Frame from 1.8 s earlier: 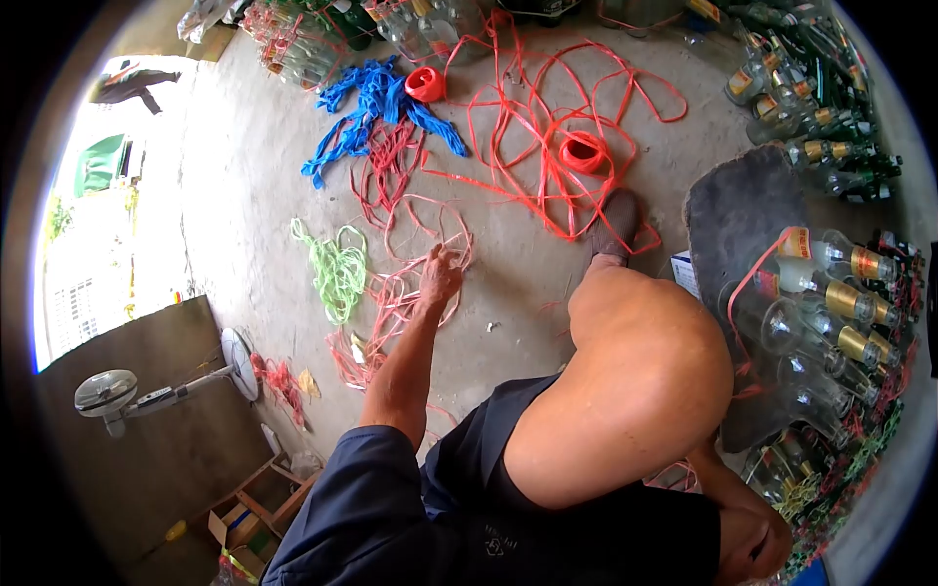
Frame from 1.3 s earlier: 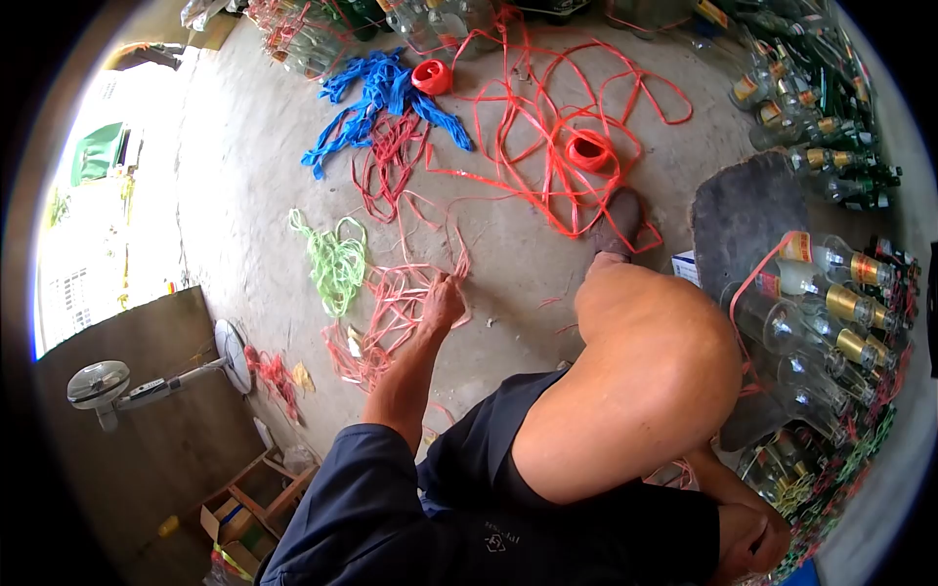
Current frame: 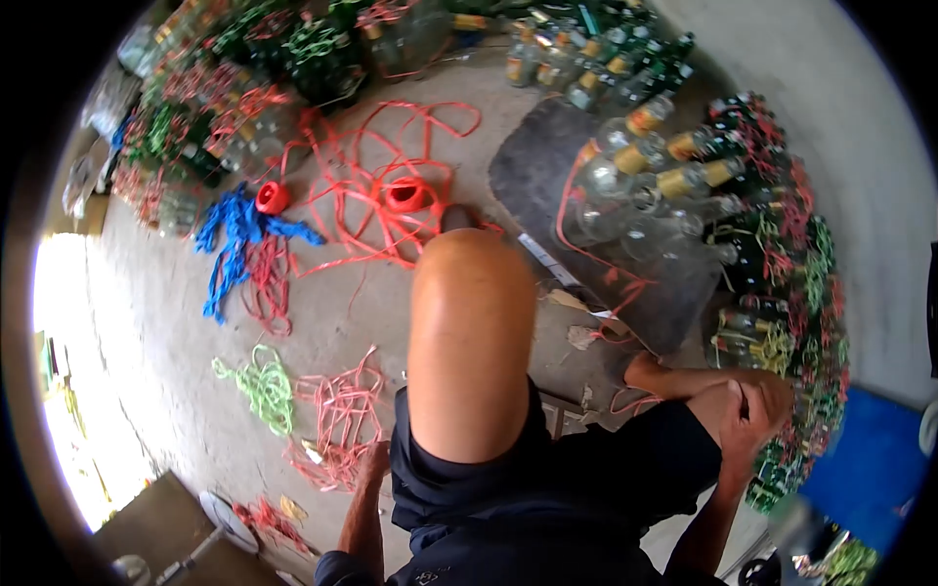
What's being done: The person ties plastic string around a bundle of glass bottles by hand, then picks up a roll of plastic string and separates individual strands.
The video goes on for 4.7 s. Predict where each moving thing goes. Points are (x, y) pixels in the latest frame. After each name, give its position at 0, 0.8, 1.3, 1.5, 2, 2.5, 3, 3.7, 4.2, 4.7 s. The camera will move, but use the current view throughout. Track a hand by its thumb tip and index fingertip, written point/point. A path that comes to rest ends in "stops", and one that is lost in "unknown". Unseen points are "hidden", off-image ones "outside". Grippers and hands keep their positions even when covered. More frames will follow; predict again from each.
bunch of pink plastic string strands: (344, 422) (335, 459) (335, 459) (335, 459) (326, 428) (324, 423) (329, 421) (341, 441) (332, 422) (339, 413)
left hand: (397, 452)/(393, 446) (490, 337)/(495, 318) (394, 293)/(394, 281) (398, 311)/(398, 304) (367, 396)/(363, 386) (354, 392)/(352, 379) (360, 404)/(361, 395) (377, 487)/(377, 488) (329, 412)/(326, 399) (335, 401)/(333, 387)
right hand: (739, 384)/(743, 385) (621, 314)/(628, 306) (624, 310)/(620, 314) (619, 311)/(613, 314) (619, 317)/(618, 326) (608, 330)/(606, 337) (551, 354)/(552, 361) (406, 383)/(411, 387) (471, 390)/(474, 393) (509, 393)/(511, 396)

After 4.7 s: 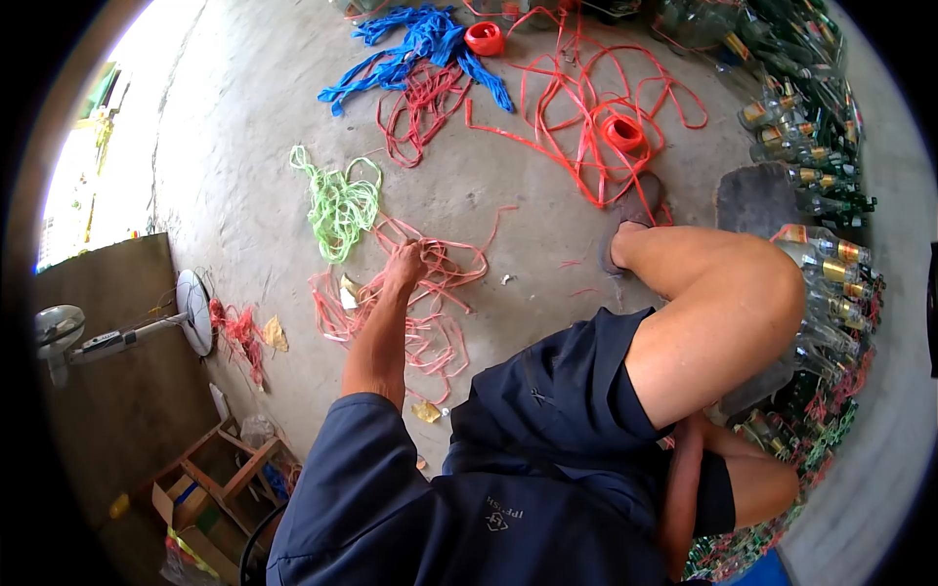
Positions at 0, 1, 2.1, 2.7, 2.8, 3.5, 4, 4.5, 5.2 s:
bunch of pink plastic string strands: (418, 275) (452, 294) (643, 494) (757, 494) (759, 497) (733, 513) (689, 530) (671, 538) (689, 550)
left hand: (418, 260)/(424, 246) (388, 273)/(384, 254) (649, 499)/(680, 495) (520, 311)/(502, 304) (492, 285)/(476, 283) (422, 268)/(405, 281) (423, 276)/(417, 289) (412, 262)/(409, 277) (430, 287)/(427, 299)
right hand: (653, 368)/(648, 372) (752, 410)/(743, 407) (672, 513)/(730, 491) (856, 453)/(830, 477) (863, 454)/(845, 481) (864, 527)/(853, 539) (839, 552)/(843, 543) (819, 557)/(819, 547) (817, 555)/(813, 548)

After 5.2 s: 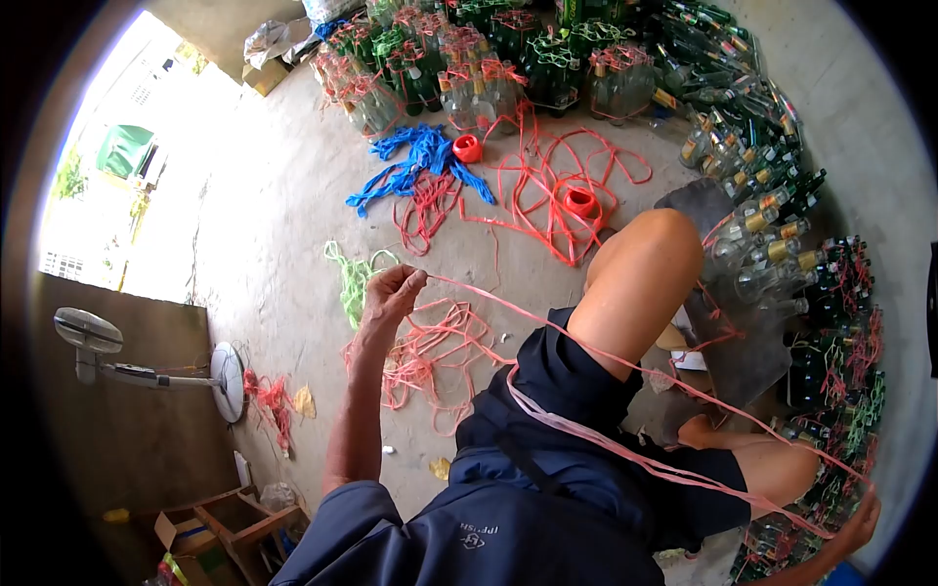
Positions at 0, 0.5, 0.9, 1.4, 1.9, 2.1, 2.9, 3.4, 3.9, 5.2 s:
bunch of pink plastic string strands: (638, 418) (665, 430) (600, 348) (630, 359) (685, 373) (706, 381) (723, 400) (722, 405) (719, 416) (724, 409)
left hand: (422, 274)/(422, 287) (477, 294)/(471, 301) (552, 340)/(541, 336) (537, 333)/(523, 336) (483, 320)/(479, 328) (483, 321)/(476, 330) (487, 337)/(487, 341) (495, 340)/(495, 342) (494, 334)/(488, 339) (583, 351)/(565, 352)
right hand: (875, 489)/(868, 488) (806, 413)/(790, 416) (590, 359)/(608, 325) (640, 360)/(636, 378) (807, 389)/(794, 408) (831, 403)/(821, 414) (845, 432)/(838, 430) (841, 438)/(836, 435) (847, 456)/(842, 453) (771, 415)/(758, 425)

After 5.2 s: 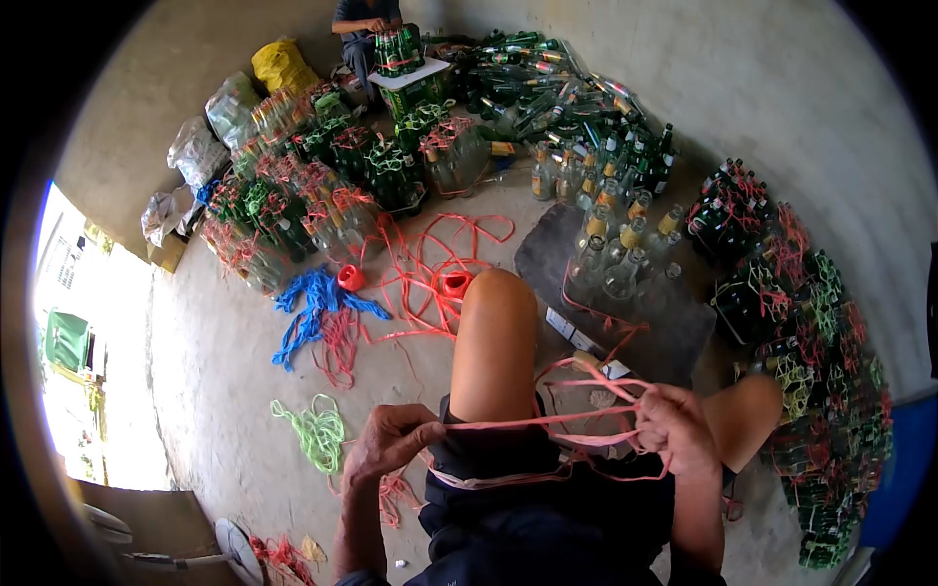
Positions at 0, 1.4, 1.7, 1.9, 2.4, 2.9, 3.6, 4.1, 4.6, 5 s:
bunch of pink plastic string strands: (594, 418) (518, 406) (579, 409) (595, 408) (609, 402) (499, 383) (606, 380) (640, 394) (660, 410) (683, 418)
left hand: (443, 427)/(438, 432) (511, 425)/(508, 421) (394, 397)/(392, 407) (361, 393)/(361, 408) (358, 390)/(360, 407) (470, 392)/(465, 399) (356, 365)/(359, 380) (341, 352)/(343, 375) (358, 367)/(351, 392) (373, 396)/(375, 411)
right hand: (651, 397)/(643, 411) (530, 410)/(531, 419) (673, 371)/(669, 385) (728, 362)/(720, 374) (751, 360)/(735, 365) (494, 389)/(490, 389) (766, 346)/(758, 361) (834, 379)/(830, 357) (841, 393)/(845, 374) (862, 392)/(861, 376)

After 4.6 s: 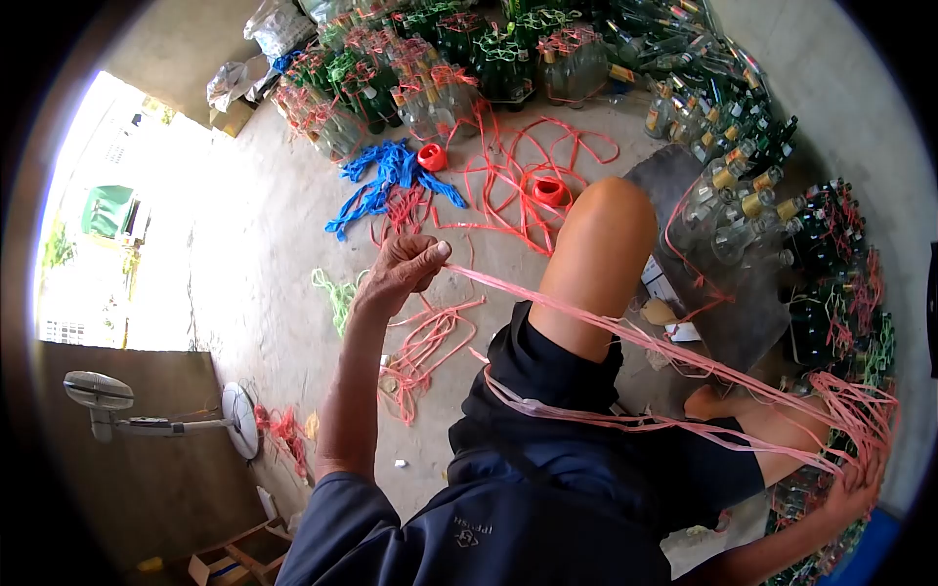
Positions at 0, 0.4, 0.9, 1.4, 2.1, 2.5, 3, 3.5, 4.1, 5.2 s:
bunch of pink plastic string strands: (762, 398) (772, 415) (776, 429) (796, 439) (735, 458) (756, 440) (759, 432) (772, 423) (750, 406) (787, 416)
left hand: (442, 243)/(423, 271) (451, 282)/(446, 299) (471, 290)/(470, 294) (572, 365)/(572, 368) (560, 405)/(557, 396) (553, 357)/(553, 348) (563, 319)/(561, 312) (586, 300)/(584, 291) (589, 288)/(587, 280) (620, 273)/(615, 271)
right hand: (876, 461)/(884, 444) (886, 471)/(891, 455) (890, 494)/(901, 475) unknown

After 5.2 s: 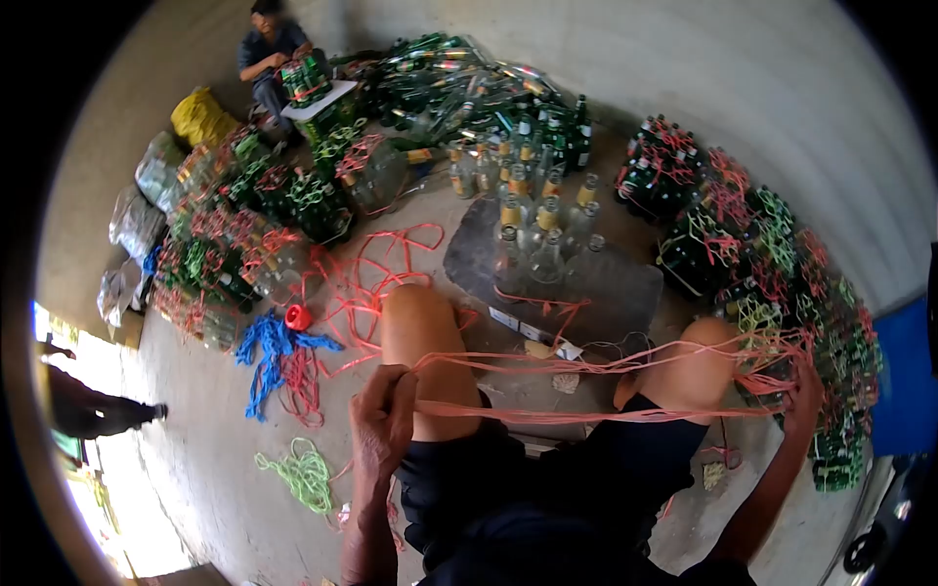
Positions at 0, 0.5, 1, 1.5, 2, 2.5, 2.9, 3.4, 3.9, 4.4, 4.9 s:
bunch of pink plastic string strands: (660, 378) (705, 356) (693, 287) (658, 356) (660, 368) (673, 376) (694, 371) (710, 391) (733, 397) (701, 377) (734, 366)
left hand: (408, 376)/(407, 375) (433, 358)/(430, 365) (447, 357)/(449, 354) (450, 370)/(448, 361) (441, 387)/(442, 379) (514, 345)/(516, 340) (588, 325)/(585, 317) (671, 302)/(664, 299) (727, 310)/(721, 306) (727, 306)/(723, 298) (711, 321)/(708, 319)
right hand: (802, 363)/(799, 363) (781, 334)/(775, 342) (798, 275)/(791, 262) (819, 345)/(812, 334) (812, 363)/(806, 356) (800, 378)/(796, 372) (795, 404)/(790, 402) (779, 424)/(774, 423) (800, 412)/(793, 405) (747, 376)/(740, 374) (698, 431)/(699, 431)

